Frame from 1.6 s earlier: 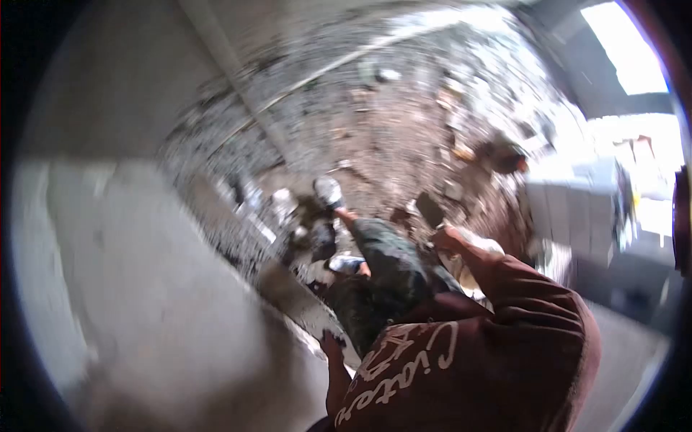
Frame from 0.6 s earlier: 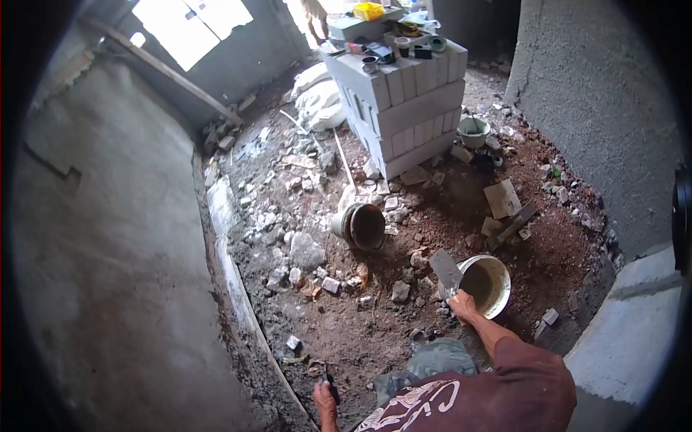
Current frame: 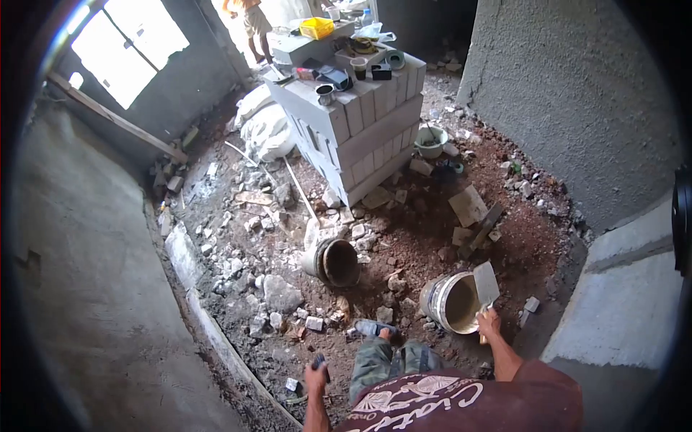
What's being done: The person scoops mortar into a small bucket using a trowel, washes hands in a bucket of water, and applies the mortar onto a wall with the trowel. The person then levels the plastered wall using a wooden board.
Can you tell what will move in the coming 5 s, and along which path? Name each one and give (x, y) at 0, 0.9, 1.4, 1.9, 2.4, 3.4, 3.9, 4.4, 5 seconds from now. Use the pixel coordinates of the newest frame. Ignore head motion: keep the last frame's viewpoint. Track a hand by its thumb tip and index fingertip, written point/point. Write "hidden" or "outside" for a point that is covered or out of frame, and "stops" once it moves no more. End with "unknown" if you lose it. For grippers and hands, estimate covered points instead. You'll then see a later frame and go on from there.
metal trowel with wooden handle: (486, 286) (473, 212) (455, 156) (421, 177) (400, 183) (295, 382) outside outside outside
small orange mortar bucket: (339, 262) (339, 262) (339, 262) (339, 262) (341, 268) outside (463, 429) stops
small dark rectangular pack: (319, 365) (299, 135) (302, 88) hidden hidden hidden hidden hidden hidden
left hand: (324, 362)/(318, 360) (303, 118)/(291, 123) (300, 133)/(296, 139) (326, 255)/(317, 255) (328, 263)/(328, 262) outside outside outside outside
right hand: (477, 312)/(483, 312) (459, 229)/(463, 233) (451, 174)/(457, 176) (431, 191)/(437, 188) (417, 197)/(421, 190) (311, 373)/(311, 367) outside outside outside

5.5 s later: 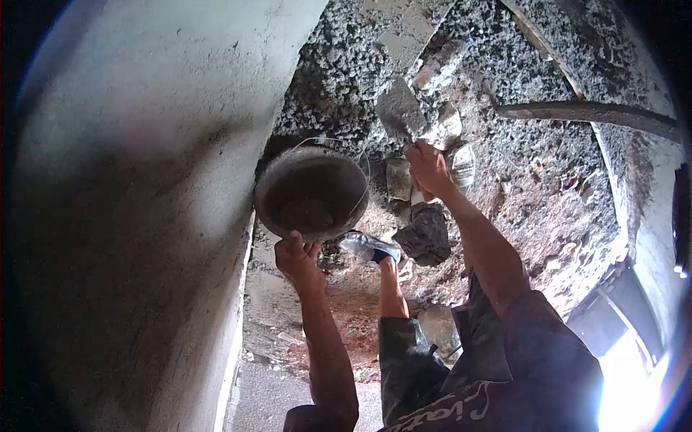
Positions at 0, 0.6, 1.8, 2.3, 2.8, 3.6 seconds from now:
metal trowel with wooden handle: (401, 111) (394, 112) (355, 138) (332, 150) (380, 22) (419, 47)
small orange mortar bucket: (311, 193) (312, 193) (310, 208) (310, 204) (310, 199) (310, 205)
left hand: (293, 229)/(296, 234) (296, 227)/(297, 234) (296, 250)/(297, 253) (294, 237)/(295, 243) (290, 230)/(290, 235) (290, 229)/(290, 236)
right hand: (407, 148)/(411, 153) (402, 153)/(401, 152) (371, 157)/(376, 158) (363, 181)/(371, 177) (394, 46)/(402, 40) (416, 91)/(411, 79)

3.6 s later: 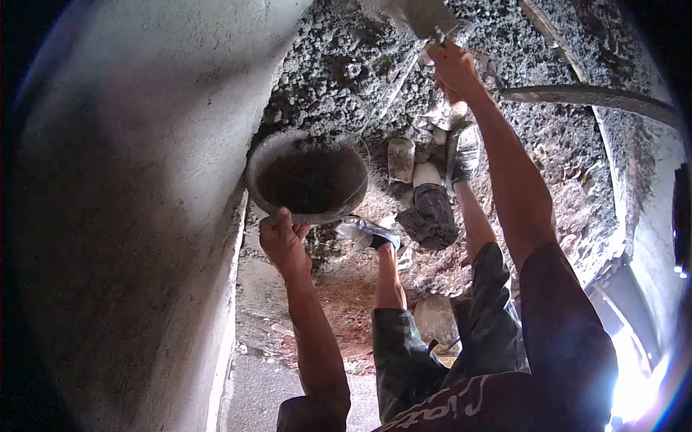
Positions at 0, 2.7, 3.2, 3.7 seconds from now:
metal trowel with wooden handle: (427, 18) (404, 62) (390, 47) (338, 104)
right hand: (423, 62)/(418, 50) (405, 112)/(413, 103) (405, 91)/(407, 89) (363, 129)/(367, 122)

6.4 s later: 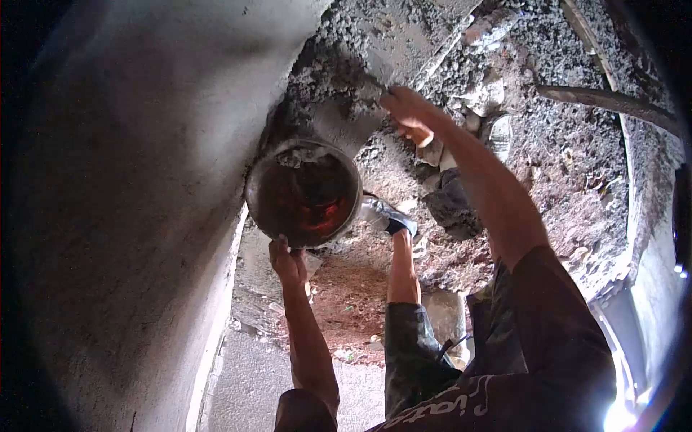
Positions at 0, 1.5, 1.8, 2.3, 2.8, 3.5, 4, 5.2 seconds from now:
metal trowel with wooden handle: (355, 73) (391, 100) (382, 110) (342, 100) (348, 124) (297, 158) (317, 94) (350, 70)
small orange mortar bucket: (304, 193) (299, 246) (294, 243) (293, 233) (293, 226) (295, 228) (310, 211) (324, 169)
left hand: (282, 236)/(282, 235) (295, 288)/(293, 293) (299, 283)/(298, 286) (295, 276)/(294, 277) (294, 268)/(294, 274) (301, 271)/(300, 273) (312, 258)/(310, 261) (314, 224)/(310, 226)
right hand: (382, 98)/(389, 103) (368, 139)/(370, 141) (366, 142)/(369, 152) (317, 125)/(327, 127) (344, 173)/(352, 176) (318, 162)/(335, 157) (345, 85)/(355, 86) (404, 82)/(412, 74)

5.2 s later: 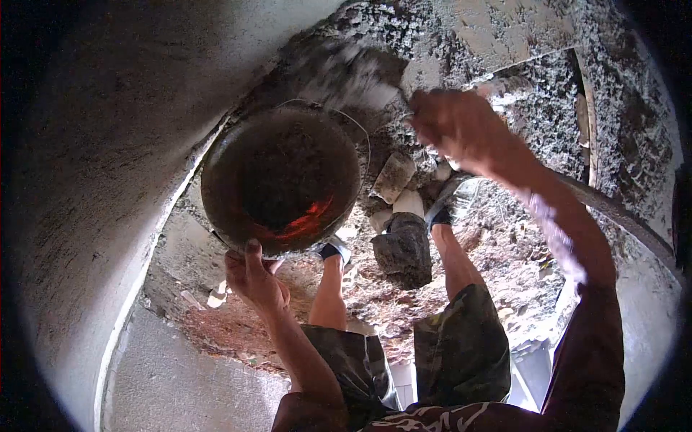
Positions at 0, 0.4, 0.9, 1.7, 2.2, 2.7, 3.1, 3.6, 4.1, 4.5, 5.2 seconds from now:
metal trowel with wooden handle: (357, 81) (332, 112) (339, 60) (338, 112) (440, 92) (412, 31) (407, 59) (550, 118) (618, 114) (635, 86) hidden
small orange mortar bucket: (281, 180) (274, 201) (275, 196) (277, 196) (278, 198) (277, 197) (259, 187) (324, 177) (498, 67) (455, 74) (420, 75)
left hand: (254, 241)/(248, 241) (245, 254)/(240, 255) (250, 256)/(245, 254) (249, 253)/(242, 249) (247, 254)/(240, 245) (245, 254)/(236, 241) (249, 241)/(242, 224) (298, 241)/(263, 214) (484, 107)/(440, 58) (434, 102)/(403, 66) (390, 97)/(371, 71)
right hand: (412, 118)/(421, 112) (381, 116)/(395, 124) (391, 59)/(398, 63) (415, 127)/(416, 110) (456, 130)/(465, 139) (422, 62)/(436, 74) (420, 132)/(430, 124) (537, 173)/(533, 165) (611, 127)/(606, 127) (633, 121)/(632, 117) unknown

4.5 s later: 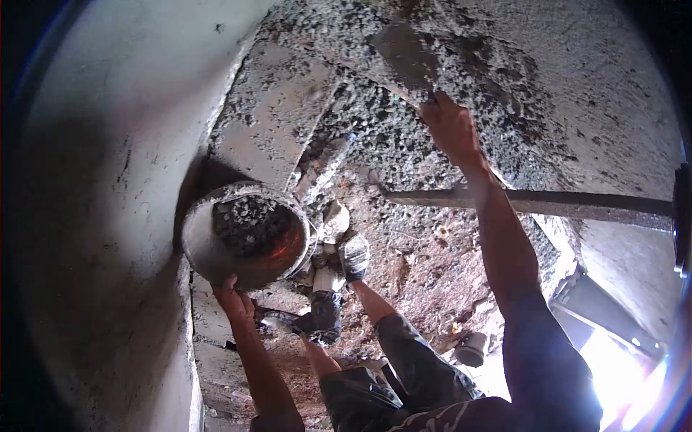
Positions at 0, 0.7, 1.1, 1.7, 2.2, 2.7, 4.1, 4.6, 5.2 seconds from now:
metal trowel with wooden handle: (408, 58) hidden hidden (423, 107) (426, 97) (444, 97) (362, 29) (339, 36) (403, 85)
small orange mortar bucket: (247, 234) (240, 238) (242, 239) (239, 237) (238, 239) (237, 236) (237, 236) (237, 236) (245, 213)
left hand: (235, 275)/(218, 259) (228, 271)/(217, 258) (228, 271)/(219, 258) (229, 272)/(225, 260) (236, 280)/(241, 267) (307, 337)/(310, 332) (331, 306)/(322, 299) (239, 299)/(246, 290) (233, 263)/(227, 262)
right hand: (424, 107)/(428, 98) (367, 9)/(372, 3) (375, 28)/(373, 19) (458, 124)/(460, 120) (438, 139)/(437, 142) (431, 110)/(428, 126) (356, 54)/(351, 64) (352, 63)/(346, 81) (381, 142)/(376, 141)

